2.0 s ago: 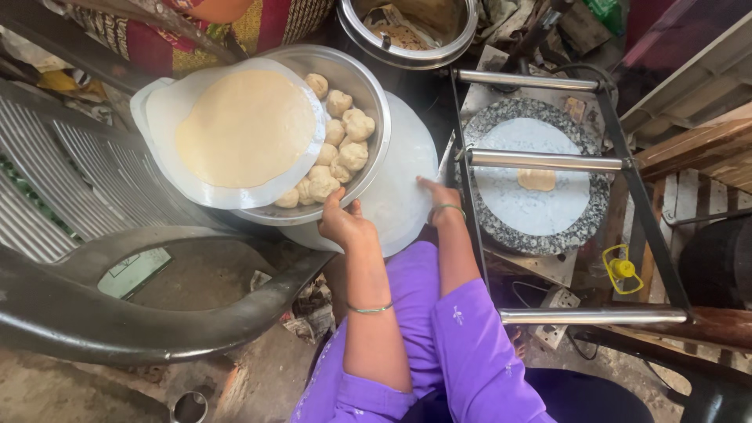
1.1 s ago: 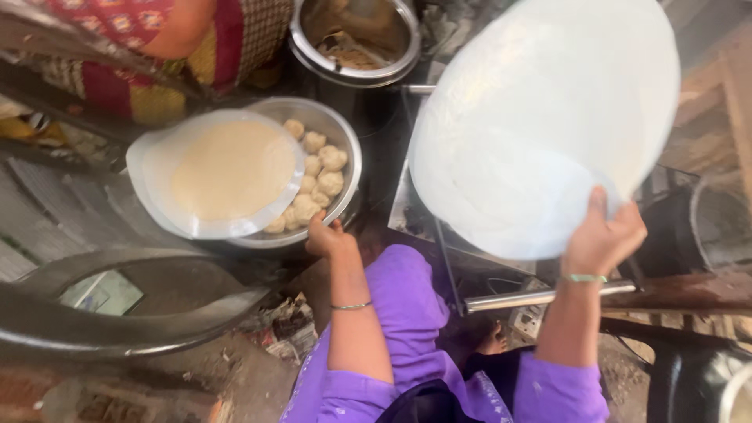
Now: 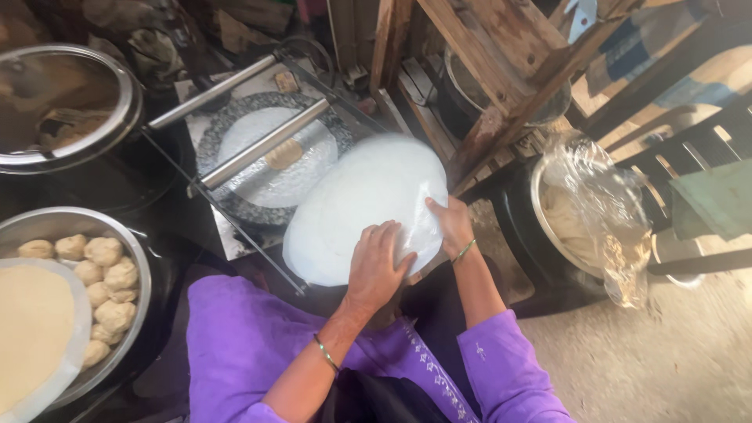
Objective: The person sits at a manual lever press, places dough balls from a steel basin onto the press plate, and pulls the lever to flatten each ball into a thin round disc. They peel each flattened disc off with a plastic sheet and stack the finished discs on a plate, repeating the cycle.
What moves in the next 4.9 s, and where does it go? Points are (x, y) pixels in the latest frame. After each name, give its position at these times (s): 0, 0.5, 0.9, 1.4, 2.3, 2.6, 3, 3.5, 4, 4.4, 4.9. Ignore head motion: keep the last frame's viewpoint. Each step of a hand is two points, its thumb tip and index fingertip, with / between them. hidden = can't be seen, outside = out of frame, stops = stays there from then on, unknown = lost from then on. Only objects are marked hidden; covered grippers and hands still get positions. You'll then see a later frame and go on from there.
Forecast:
stack of round plastic sheets: (367, 209) (362, 231) (365, 237) (395, 222) (590, 212) (576, 218) stops
round plastic sheet: hidden hidden (339, 228) (269, 172) (231, 165) (248, 171) (303, 166) (324, 186) (283, 158) (280, 163) (277, 162)
left hand: (415, 257)/(398, 222) (407, 261)/(393, 244) (361, 235)/(362, 238) (219, 208)/(226, 205) (198, 223)/(196, 214) (215, 221)/(206, 216) (262, 218)/(258, 214) (279, 208)/(272, 202) (279, 200)/(258, 192) (283, 199)/(272, 195) (290, 201)/(290, 201)
right hand: (428, 200)/(423, 196) (445, 226)/(422, 220) (405, 244)/(401, 239) (434, 234)/(433, 223) (599, 249)/(615, 250) (595, 267)/(628, 290) (397, 179)/(382, 184) (379, 198)/(373, 191) (326, 170)/(319, 160) (323, 170)/(339, 155) (254, 177)/(274, 147)

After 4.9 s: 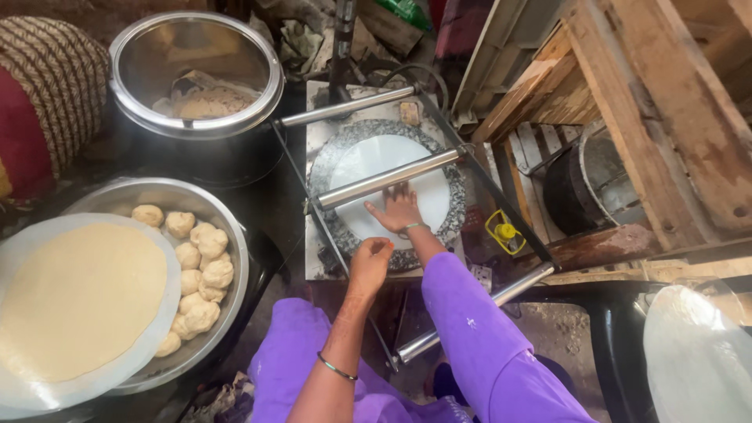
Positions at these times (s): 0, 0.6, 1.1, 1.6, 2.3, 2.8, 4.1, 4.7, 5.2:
press lever frame with steel rollers: (389, 179) (391, 188) (396, 192) (397, 187) (392, 186) (383, 191) stops
dark rod with handle: hidden hidden hidden hidden (579, 297) (554, 315) (554, 310) (553, 313) (570, 319)
left hand: (390, 242)/(387, 240) (456, 349)/(430, 339) (427, 341)/(420, 330) (430, 348)/(423, 337) (427, 339)/(425, 331) (412, 336)/(409, 328) (433, 333)/(409, 330) (427, 332)/(405, 328) (427, 332)/(403, 329)
right hand: (359, 203)/(384, 176) (556, 290)/(548, 287) (585, 300)/(594, 303) (617, 269)/(649, 286) (601, 281)/(607, 291) (571, 303)/(575, 308) (572, 299)/(577, 304) (572, 302)/(577, 306) (581, 307)/(588, 313)

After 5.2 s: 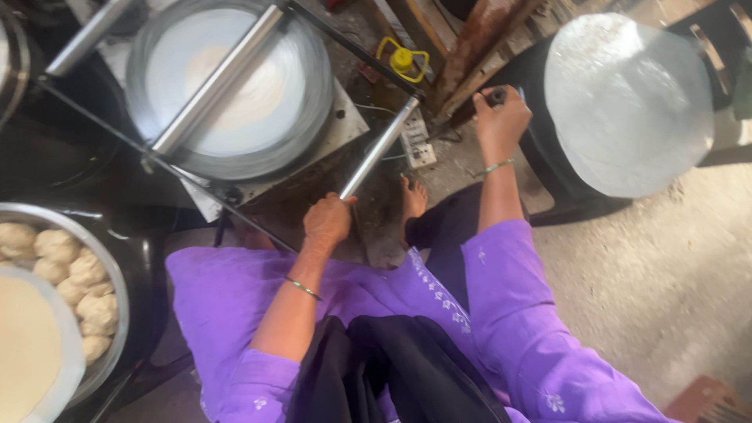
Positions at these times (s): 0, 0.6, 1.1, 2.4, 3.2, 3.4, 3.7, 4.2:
press lever frame with steel rollers: (217, 80) (217, 81) (216, 77) (217, 71) (208, 71) (206, 71) (205, 67) (192, 61)
dark rod with handle: (472, 110) (456, 109) (477, 94) hidden hidden hidden hidden hidden
left hand: (354, 196)/(334, 205) (354, 196)/(335, 207) (357, 194)/(339, 203) (354, 209)/(364, 195) (228, 209)/(217, 210) (232, 217)/(212, 216) (200, 208)/(195, 202) (213, 183)/(200, 178)
right hand: (477, 92)/(486, 94) (462, 86)/(471, 89) (488, 67)/(497, 68) (475, 68)/(470, 71) (344, 144)/(347, 152) (344, 140)/(346, 155) (348, 132)/(348, 152) (360, 122)/(349, 142)

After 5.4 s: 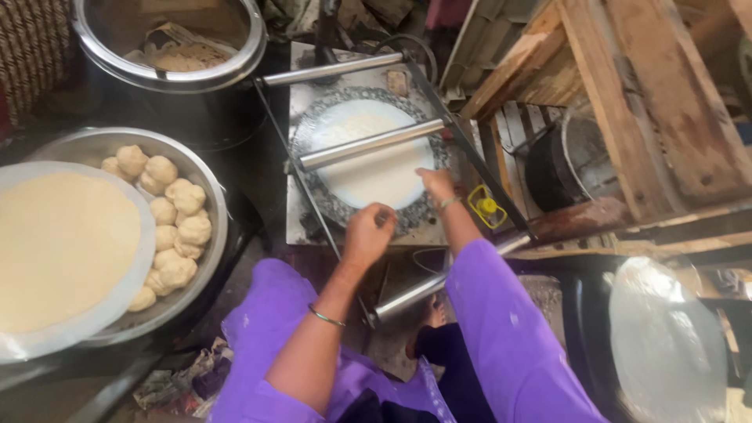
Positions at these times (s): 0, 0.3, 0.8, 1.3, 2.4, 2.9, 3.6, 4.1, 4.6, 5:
round plastic sheet: (374, 155) (374, 155) (371, 157) (377, 157) (440, 192) (457, 177) (427, 174) (401, 185) (411, 202) (416, 213)
round plastic sheet: hidden hidden hidden (379, 159) (389, 189) (257, 120) (45, 236) stops
flattened dough piece: (376, 160) (376, 160) (371, 159) (376, 160) (390, 195) (274, 139) (39, 240) (42, 233) stops
small dough ball: hidden (144, 167) (144, 167) (144, 167) (144, 167) (144, 167) (144, 167) (263, 185) (310, 192) (332, 195)
left hand: (394, 217)/(391, 213) (395, 216)/(390, 213) (397, 216)/(393, 214) (395, 217)/(391, 213) (360, 176)/(371, 175) (190, 137)/(193, 123) (87, 192)/(130, 144) (113, 175)/(164, 139) (326, 186)/(328, 186) (341, 186)/(345, 183)
right hand: (409, 160)/(415, 172) (423, 143)/(443, 156) (423, 138)/(442, 150) (431, 144)/(422, 147) (486, 194)/(476, 188) (522, 182)/(512, 170) (470, 177)/(463, 171) (467, 189)/(460, 189) (469, 229)/(464, 221) (471, 231)/(467, 221)

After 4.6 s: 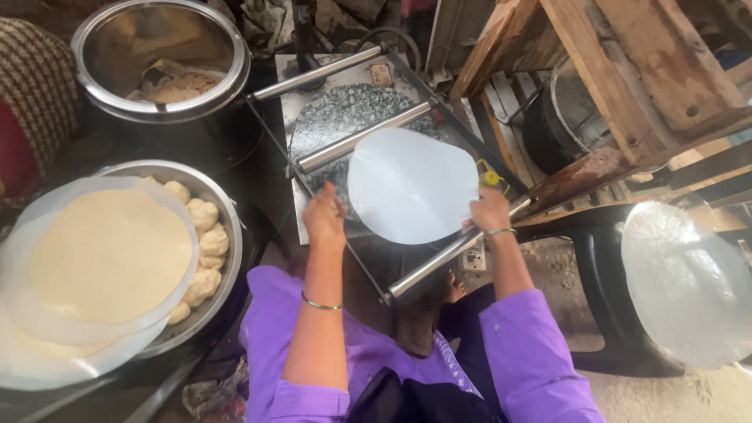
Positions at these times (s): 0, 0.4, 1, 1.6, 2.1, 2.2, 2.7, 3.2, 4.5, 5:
round plastic sheet: (412, 186) (419, 195) (418, 187) (384, 145) (369, 154) stops
small dough ball: (313, 190) (335, 191) (328, 185) (332, 182) (338, 183) (354, 184) (483, 209) (607, 300) (634, 312) hidden
left hand: (329, 184)/(331, 183) (343, 182)/(347, 179) (341, 178)/(341, 176) (349, 173)/(348, 170) (354, 173)/(354, 174) (369, 179)/(371, 174) (357, 186)/(360, 186) (363, 195)/(367, 195) stops
right hand: (473, 202)/(468, 195) (476, 205)/(471, 195) (479, 201)/(472, 195) (422, 171)/(419, 157) (411, 190)/(408, 190) (412, 184)/(409, 177) (471, 209)/(464, 201) (595, 298)/(596, 293) (622, 298)/(627, 302) (611, 242)/(627, 252)

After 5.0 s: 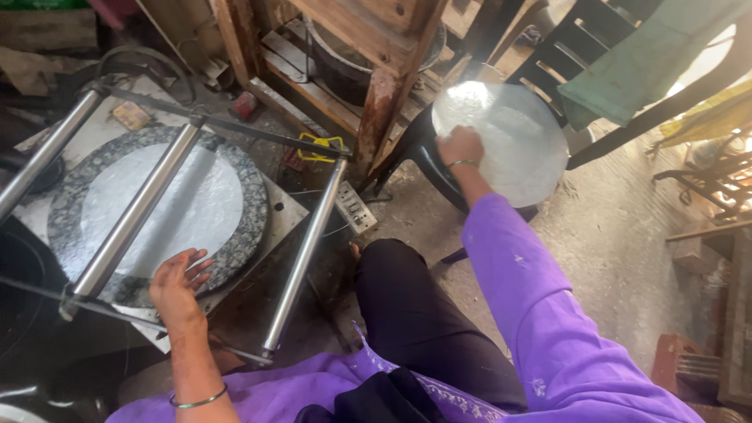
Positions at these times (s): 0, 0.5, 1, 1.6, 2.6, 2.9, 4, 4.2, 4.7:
round plastic sheet: hidden (533, 103) (291, 81) (53, 202) (119, 184) (116, 178) (54, 205) (63, 201) (77, 212)
left hand: (183, 256)/(189, 253) (195, 248)/(197, 246) (292, 258)/(196, 205) (150, 226)/(138, 210) (139, 224)/(132, 209) (142, 221)/(137, 207) (91, 254)/(88, 239) (103, 253)/(98, 239) (127, 264)/(118, 259)
right hand: (439, 139)/(454, 139) (570, 101)/(568, 112) (328, 86)/(325, 82) outside outside outside outside outside (133, 229)/(101, 222)

